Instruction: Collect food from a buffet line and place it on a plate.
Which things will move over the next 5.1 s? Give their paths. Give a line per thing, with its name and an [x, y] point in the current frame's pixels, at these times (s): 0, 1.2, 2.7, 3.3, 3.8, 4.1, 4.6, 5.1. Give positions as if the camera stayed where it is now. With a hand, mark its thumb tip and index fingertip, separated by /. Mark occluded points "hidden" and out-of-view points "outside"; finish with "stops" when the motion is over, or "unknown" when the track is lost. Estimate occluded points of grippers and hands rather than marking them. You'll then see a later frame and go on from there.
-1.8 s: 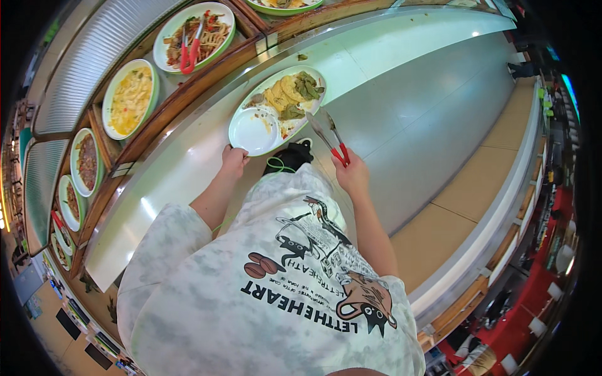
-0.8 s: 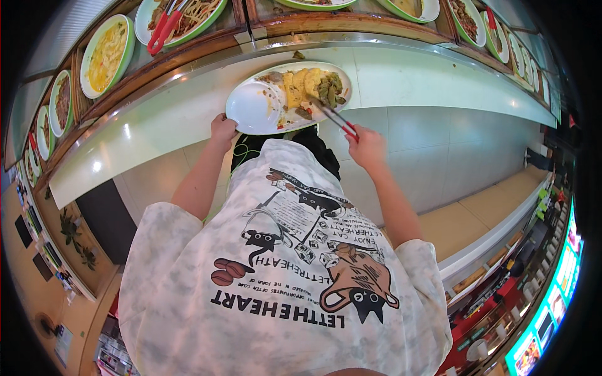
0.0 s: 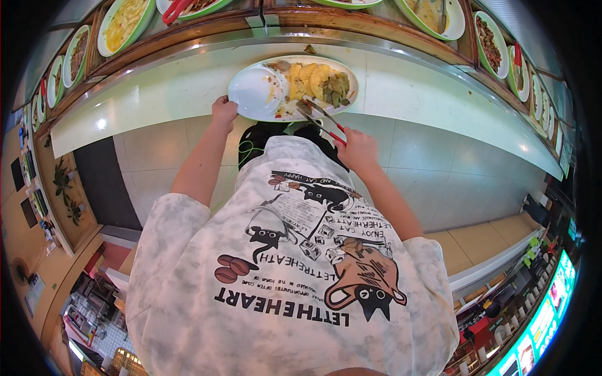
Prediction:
white oval divided plate with green rim: [293, 88] [302, 89] [302, 90] [303, 91] [301, 91] [300, 95] [293, 91] [323, 93]
metal tongs with red handles: [323, 121] [361, 106] outside [356, 121] [364, 117] [400, 25] [390, 17] [342, 88]
large clump of green vegetables: [336, 88] [346, 90] outside hidden hidden hidden hidden hidden
small clump of green vegetables: [304, 107] [344, 102] [344, 102] [344, 102] [349, 89] outside outside outside
left hand: [235, 104]/[234, 98] [245, 104]/[244, 97] [240, 109]/[238, 101] [245, 105]/[242, 99] [242, 105]/[239, 98] [239, 113]/[235, 106] [231, 112]/[229, 104] [259, 110]/[255, 102]
right hand: [340, 143]/[347, 135] [368, 128]/[378, 123] [403, 27]/[410, 27] [365, 146]/[378, 142] [373, 144]/[379, 142] [405, 63]/[411, 63] [386, 57]/[399, 62] [348, 116]/[359, 112]

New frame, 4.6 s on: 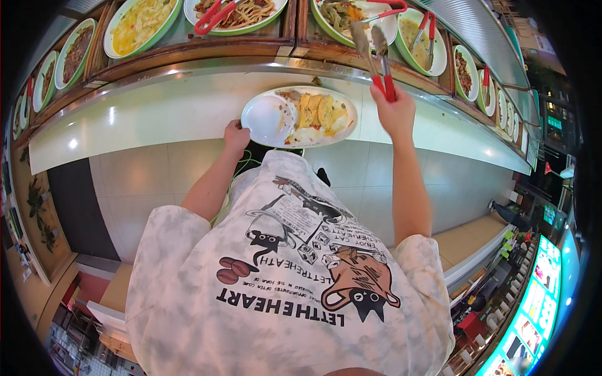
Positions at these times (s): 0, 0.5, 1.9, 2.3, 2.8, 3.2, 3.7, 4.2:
white oval divided plate with green rim: [299, 117] [322, 120] [357, 123] [347, 126] [345, 126] [356, 126] [348, 125] [348, 129]
metal tongs with red handles: [377, 64] [338, 116] [407, 143] [379, 135] [390, 144] [377, 134] [373, 137] [394, 150]
stack of yellow omelette slices: [321, 111] [321, 111] [321, 111] [321, 111] [321, 111] [374, 113] [375, 113] [403, 121]
left hand: [247, 130]/[245, 123] [271, 130]/[267, 123] [309, 135]/[304, 128] [298, 139]/[294, 133] [294, 129]/[294, 123] [305, 127]/[305, 121] [301, 133]/[298, 126] [302, 138]/[298, 131]
right hand: [373, 93]/[382, 96] [343, 137]/[351, 135] [407, 162]/[411, 161] [380, 155]/[386, 155] [401, 159]/[398, 162] [386, 150]/[385, 156] [384, 157]/[380, 157] [403, 170]/[399, 168]

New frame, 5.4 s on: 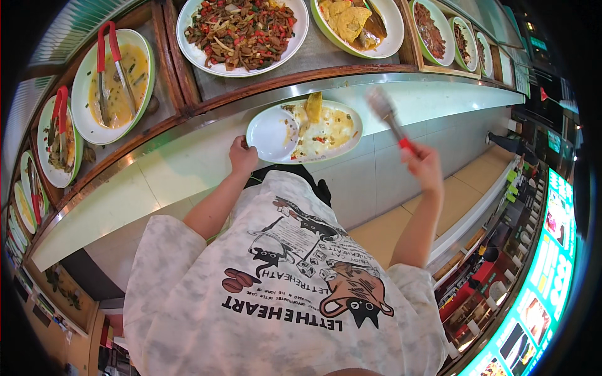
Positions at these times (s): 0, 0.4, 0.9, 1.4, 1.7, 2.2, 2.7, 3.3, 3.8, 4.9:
white oval divided plate with green rim: [304, 132] [309, 123] [297, 123] [300, 126] [301, 124] [303, 119] [289, 119] [255, 107] [248, 79] [283, 61]
metal tongs with red handles: [392, 122] [336, 122] [364, 128] [378, 50] [342, 134] [317, 142] [345, 91] [331, 92] [332, 199] [332, 219]
single yellow omelette slice: [313, 106] [317, 96] [341, 91] [331, 15] [331, 15] [331, 15] [331, 15] [331, 15] hidden hidden
left hand: [250, 147]/[248, 140] [255, 137]/[253, 128] [244, 139]/[241, 131] [247, 140]/[245, 133] unknown
right hand: [400, 149]/[399, 145] [345, 142]/[349, 139] [372, 154]/[374, 148] [383, 79]/[390, 77] [352, 153]/[357, 149] [324, 162]/[327, 159] [348, 122]/[348, 122] [329, 112]/[325, 115] [331, 198]/[325, 204] [331, 224]/[324, 230]

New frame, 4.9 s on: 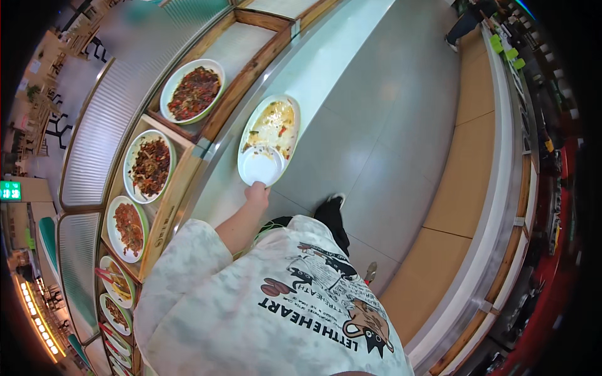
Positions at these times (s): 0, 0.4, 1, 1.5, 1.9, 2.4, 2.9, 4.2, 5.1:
white oval divided plate with green rim: [269, 140] [234, 152] [233, 149] [235, 150] [252, 157] [255, 148] [243, 133] [249, 102] [170, 169]
metal tongs with red handles: [370, 274] [349, 279] [347, 234] [342, 269] [362, 275] [377, 219] [357, 277] hidden [426, 247]
left hand: [264, 188]/[258, 186] [226, 192]/[224, 189] [226, 193]/[221, 189] [232, 194]/[228, 189] [245, 204]/[239, 198] [247, 202]/[241, 194] [237, 181]/[236, 176] [265, 142]/[260, 143] [350, 210]/[349, 210]
right hand: [369, 280]/[364, 287] [351, 276]/[347, 282] [343, 242]/[341, 249] [342, 272]/[339, 279] [356, 274]/[356, 282] [373, 226]/[371, 236] [355, 289]/[351, 294] [424, 242]/[421, 253] [423, 251]/[419, 261]

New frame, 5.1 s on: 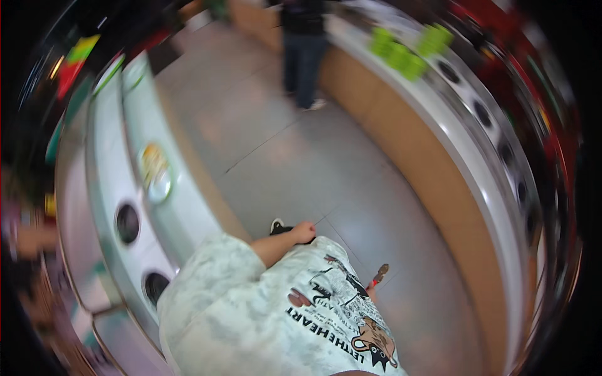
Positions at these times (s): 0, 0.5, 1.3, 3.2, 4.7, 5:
metal tongs with red handles: [378, 277] [418, 261] [353, 298] hidden [397, 286] [435, 180]
left hand: [314, 233]/[313, 232] [276, 239]/[273, 240] [374, 177]/[374, 179] [293, 201]/[292, 198] [304, 183]/[302, 184] [257, 166]/[257, 169]
right hand: [375, 281]/[369, 288] [415, 265]/[409, 272] [343, 301]/[336, 307] [364, 319]/[355, 322] [396, 289]/[388, 295] [426, 200]/[420, 207]

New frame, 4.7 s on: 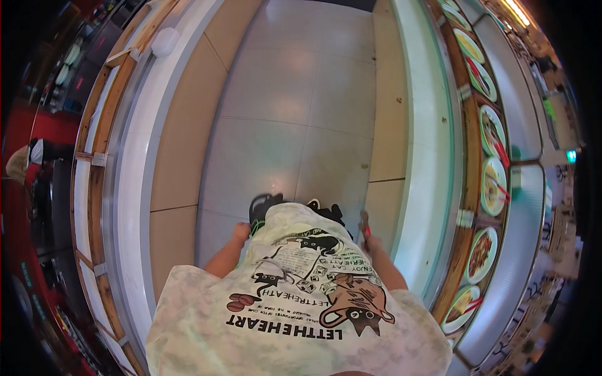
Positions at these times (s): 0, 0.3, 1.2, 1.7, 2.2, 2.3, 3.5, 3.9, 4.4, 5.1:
metal tongs with red handles: [365, 228] [318, 153] [348, 277] [298, 260] [337, 264] [336, 263] hidden hidden [284, 247] [309, 271]
left hand: [248, 225]/[248, 226] [215, 241]/[217, 242] [291, 315]/[292, 313] [314, 311]/[314, 311] [268, 308]/[267, 307] [262, 308]/[262, 306] [268, 301]/[267, 301] [245, 297]/[245, 296] [242, 312]/[242, 310] [211, 332]/[211, 330]
right hand: [365, 231]/[364, 239] [323, 174]/[324, 180] [332, 264]/[336, 267] [306, 263]/[310, 263] [333, 266]/[337, 266] [334, 266]/[339, 265] [325, 250]/[328, 247] [321, 260]/[324, 261] [294, 253]/[297, 254] [313, 280]/[312, 280]

